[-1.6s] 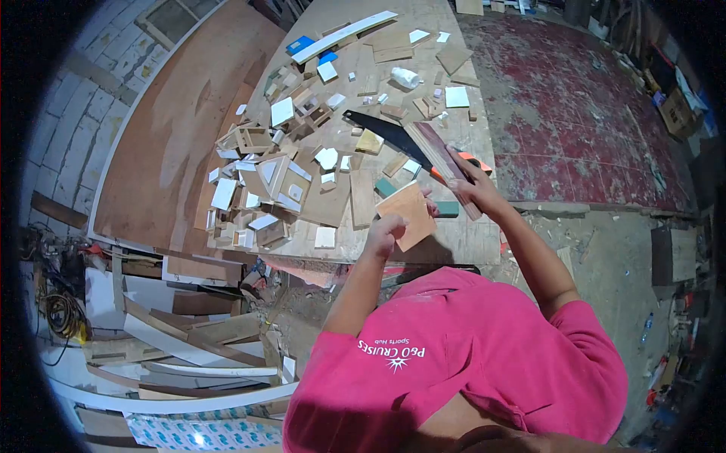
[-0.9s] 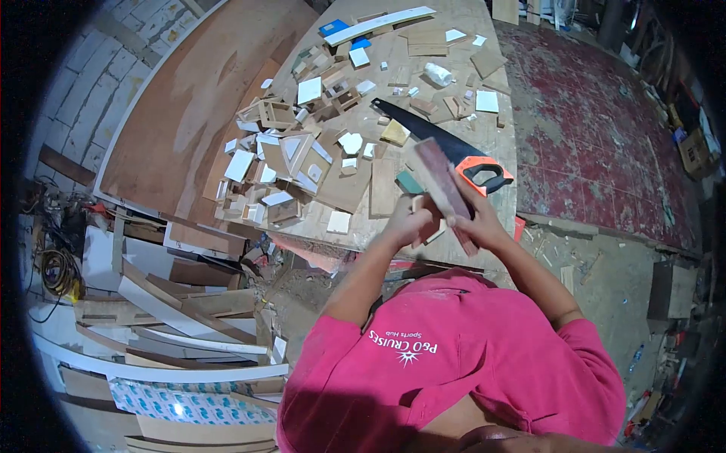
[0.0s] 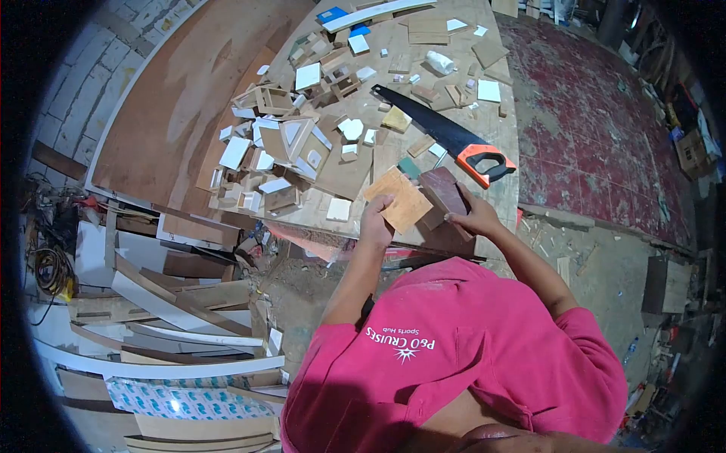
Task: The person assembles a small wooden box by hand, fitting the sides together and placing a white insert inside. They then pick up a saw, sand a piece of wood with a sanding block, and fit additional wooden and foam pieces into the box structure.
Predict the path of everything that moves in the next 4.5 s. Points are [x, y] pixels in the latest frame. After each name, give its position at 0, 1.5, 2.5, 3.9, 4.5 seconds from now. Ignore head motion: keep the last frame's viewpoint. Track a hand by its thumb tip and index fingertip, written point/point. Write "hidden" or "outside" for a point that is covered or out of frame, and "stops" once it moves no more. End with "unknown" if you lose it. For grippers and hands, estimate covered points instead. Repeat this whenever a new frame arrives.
square plywood panel with one white face: [397, 200] [377, 192] [383, 197] [392, 149] [430, 178]
maroon sanding block: [446, 196] [436, 185] [438, 187] [431, 146] [441, 153]
left hand: [390, 198]/[404, 177] [371, 193]/[371, 180] [378, 185]/[379, 174] [389, 131]/[386, 128] [418, 171]/[419, 169]
right hand: [447, 218]/[459, 184] [402, 189]/[398, 193] [450, 197]/[465, 166] [458, 179]/[445, 143] [441, 172]/[437, 159]

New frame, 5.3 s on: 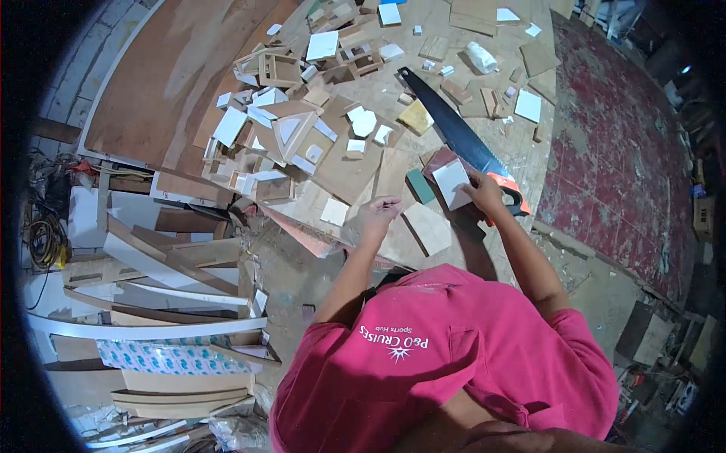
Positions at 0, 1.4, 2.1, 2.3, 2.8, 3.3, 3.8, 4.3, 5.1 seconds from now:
square plywood panel with one white face: [454, 183] [430, 158] [432, 145] stops
small open wooden box: [279, 70] [281, 73] [234, 63] [223, 69] [340, 131] [388, 194] [395, 195] [394, 191] [393, 190]
small oblong white-faced block: [447, 70] [447, 70] [450, 73] [443, 81] [413, 122] [388, 167] [398, 173] [390, 171] [396, 172]
left hand: [399, 206]/[398, 199] [270, 80]/[260, 83] [215, 83]/[216, 80] [194, 96]/[197, 90] [297, 147]/[300, 132] [369, 184]/[370, 175] [377, 185]/[380, 182] [371, 182]/[376, 180] [369, 182]/[373, 181]
right hand: [461, 186]/[461, 169] [439, 162]/[446, 153] [449, 75]/[450, 69] [452, 74]/[451, 72] [406, 125]/[405, 115] [388, 173]/[394, 164] [394, 183]/[404, 177] [393, 185]/[395, 163] [398, 178]/[404, 171]

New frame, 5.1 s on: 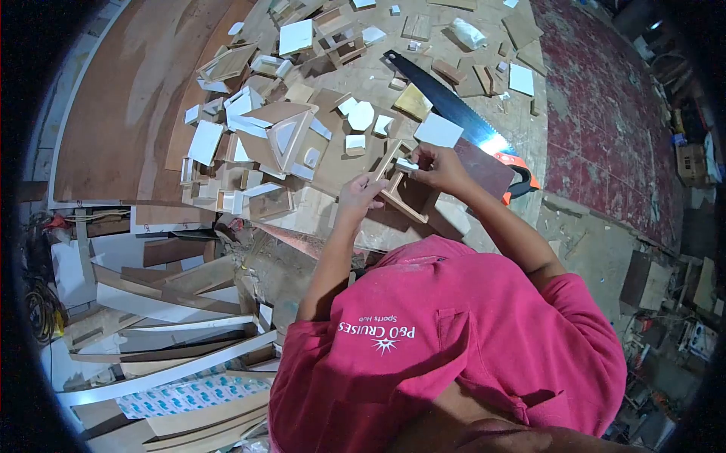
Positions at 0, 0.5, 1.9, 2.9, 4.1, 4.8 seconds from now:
small open wooden box: [406, 185] [408, 189] [418, 184] [410, 172] [421, 147] [408, 138]
small oblong white-faced block: [406, 165] [402, 159] [410, 154] [506, 116] [489, 123] [489, 123]
small square white block: [501, 67] [501, 67] [501, 67] [501, 67] [419, 121] [417, 132]
left hand: [383, 181]/[385, 178] [386, 182]/[386, 177] [397, 175]/[396, 172] [383, 169]/[383, 163] [400, 138]/[402, 130] [403, 153]/[398, 139]
right hand: [413, 173]/[418, 163] [405, 166]/[410, 152] [416, 156]/[417, 154] [493, 121]/[498, 113] [426, 124]/[424, 115] [421, 140]/[424, 122]

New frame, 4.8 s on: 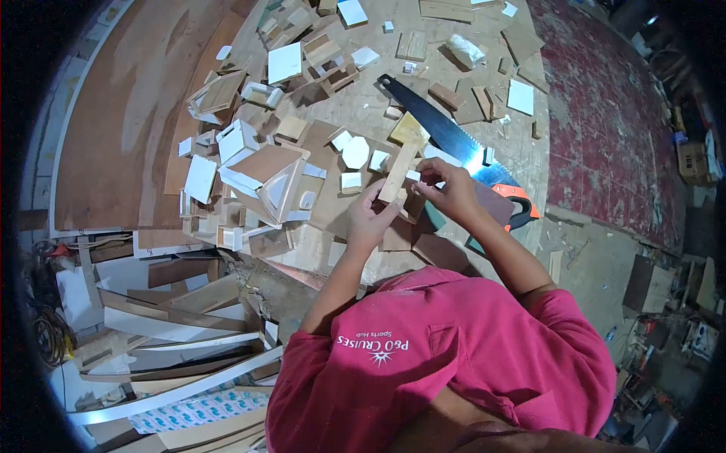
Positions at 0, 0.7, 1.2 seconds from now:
left hand: [399, 201]/[394, 184] [391, 184]/[398, 180] [402, 187]/[408, 183]
right hand: [418, 185]/[420, 166] [415, 192]/[416, 180] [422, 190]/[421, 177]

